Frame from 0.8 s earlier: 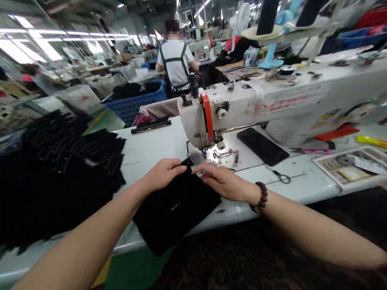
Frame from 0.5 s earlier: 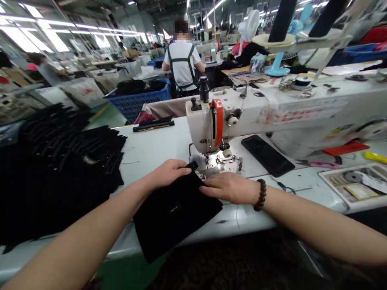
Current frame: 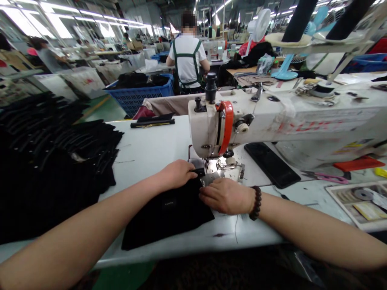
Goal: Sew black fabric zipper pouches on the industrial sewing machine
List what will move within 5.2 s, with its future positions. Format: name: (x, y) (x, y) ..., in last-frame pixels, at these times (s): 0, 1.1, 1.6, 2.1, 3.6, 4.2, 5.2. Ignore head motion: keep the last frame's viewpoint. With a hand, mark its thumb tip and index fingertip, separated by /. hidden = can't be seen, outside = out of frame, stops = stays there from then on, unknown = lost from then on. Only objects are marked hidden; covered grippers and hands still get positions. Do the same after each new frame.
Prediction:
black fabric zipper pouch: (170, 209) (168, 203) (187, 181) (186, 182) stops
left hand: (195, 175)/(194, 178) (186, 165)/(185, 163) unknown
right hand: (204, 201)/(204, 200) (199, 186)/(199, 189) (215, 181)/(215, 185) (214, 183)/(213, 188) (212, 183)/(212, 188) stops

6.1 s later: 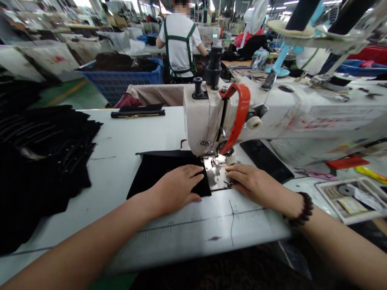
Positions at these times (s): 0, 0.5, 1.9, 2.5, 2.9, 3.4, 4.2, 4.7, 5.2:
black fabric zipper pouch: (166, 171) (166, 170) (166, 164) (166, 163) (166, 162) (166, 162) (169, 165) stops
left hand: (200, 198)/(203, 177) (200, 199)/(203, 180) (194, 191)/(203, 175) (192, 192)/(202, 176) (194, 190)/(201, 177) (197, 182)/(203, 178) (197, 189)/(202, 183) (198, 186)/(200, 186) (201, 185)/(203, 185)
right hand: (236, 186)/(228, 179) (213, 181)/(212, 175) (210, 175)/(204, 174) (211, 165)/(211, 161) (212, 169)/(212, 167) (207, 195)/(207, 193) (207, 198)/(210, 192) (211, 201)/(210, 195) (212, 203)/(210, 195)

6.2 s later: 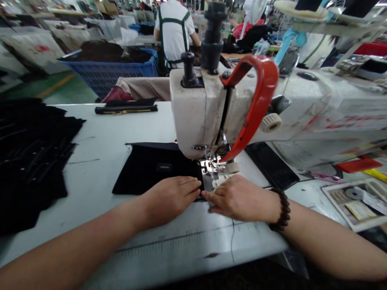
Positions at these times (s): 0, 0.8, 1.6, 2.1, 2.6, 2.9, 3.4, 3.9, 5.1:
black fabric zipper pouch: (160, 169) (161, 154) (160, 150) (159, 149) (156, 215) (166, 227) (174, 228) (177, 219) (178, 220)
left hand: (194, 195)/(200, 193) (189, 180)/(197, 175) (188, 168)/(197, 168) (178, 151)/(183, 145) (169, 198)/(176, 180) (182, 215)/(189, 186) (187, 215)/(191, 185) (188, 281)/(200, 247) (187, 284)/(208, 266)
right hand: (210, 211)/(203, 196) (207, 192)/(202, 177) (203, 189)/(200, 171) (205, 190)/(201, 170) (204, 191)/(195, 175) (206, 191)/(197, 175) (207, 191)/(199, 174) (223, 289)/(219, 279) (222, 285)/(222, 284)

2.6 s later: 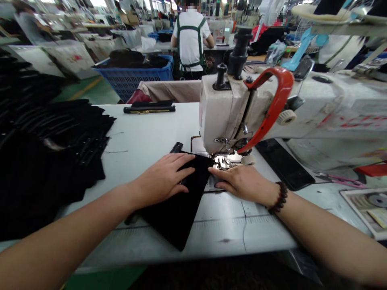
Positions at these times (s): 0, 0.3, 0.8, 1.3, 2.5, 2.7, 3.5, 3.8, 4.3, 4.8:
black fabric zipper pouch: (175, 200) (184, 211) (191, 213) (194, 204) (195, 205) (195, 205) (194, 190) (194, 181) (193, 165) (192, 154)
left hand: (186, 187)/(193, 172) (197, 203)/(204, 178) (202, 202)/(205, 177) (204, 256)/(215, 230) (203, 260)/(221, 248) (203, 258)/(221, 246) (200, 241)/(220, 229) (197, 223)/(216, 215) (196, 200)/(213, 194) (195, 181)/(211, 178)
right hand: (218, 184)/(209, 169) (219, 184)/(211, 170) (220, 184)/(213, 168) (235, 268)/(232, 260) (234, 265)/(234, 264) (235, 267)/(228, 259) (235, 254)/(224, 240) (227, 238)/(221, 221) (220, 218)/(217, 199) (218, 197)/(215, 180)

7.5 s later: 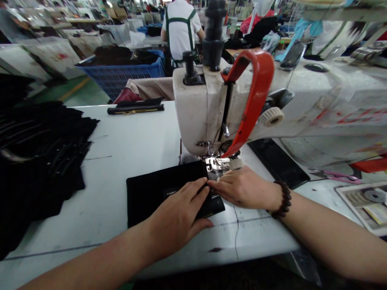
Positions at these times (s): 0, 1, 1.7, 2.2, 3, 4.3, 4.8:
black fabric zipper pouch: (167, 194) (164, 192) (162, 188) (165, 178) (166, 177) (165, 161) (167, 163)
left hand: (212, 222)/(211, 190) (202, 195)/(209, 184) (202, 192)/(206, 182) (200, 179)/(204, 172) (203, 194)/(206, 183) (195, 169)/(200, 166) (199, 180)/(203, 176)
right hand: (217, 191)/(211, 186) (217, 216)/(219, 216) (214, 219)/(218, 222) (210, 202)/(213, 203) (211, 193)/(214, 196) (209, 182)/(212, 174) (217, 183)/(218, 176)

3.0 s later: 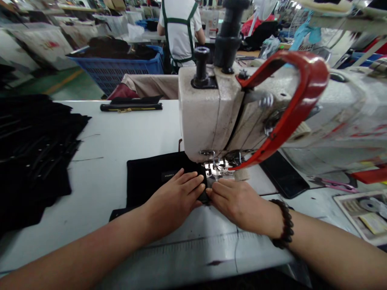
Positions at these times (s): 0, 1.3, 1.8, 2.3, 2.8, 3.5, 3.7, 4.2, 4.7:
black fabric zipper pouch: (163, 182) (162, 165) (164, 167) (164, 168) (165, 168) (166, 162) (166, 161) stops
left hand: (202, 201)/(204, 189) (194, 174)/(199, 171) (198, 187)/(202, 182) (195, 188)/(203, 184) (189, 186)/(203, 182) (191, 179)/(202, 177) (190, 177)/(202, 176) (192, 178)/(201, 174) (195, 174)/(201, 169)
right hand: (211, 201)/(213, 203) (209, 189)/(212, 180) (217, 190)/(218, 183) (217, 185)/(211, 183) (214, 182)/(213, 184) (214, 177)/(211, 180) unknown

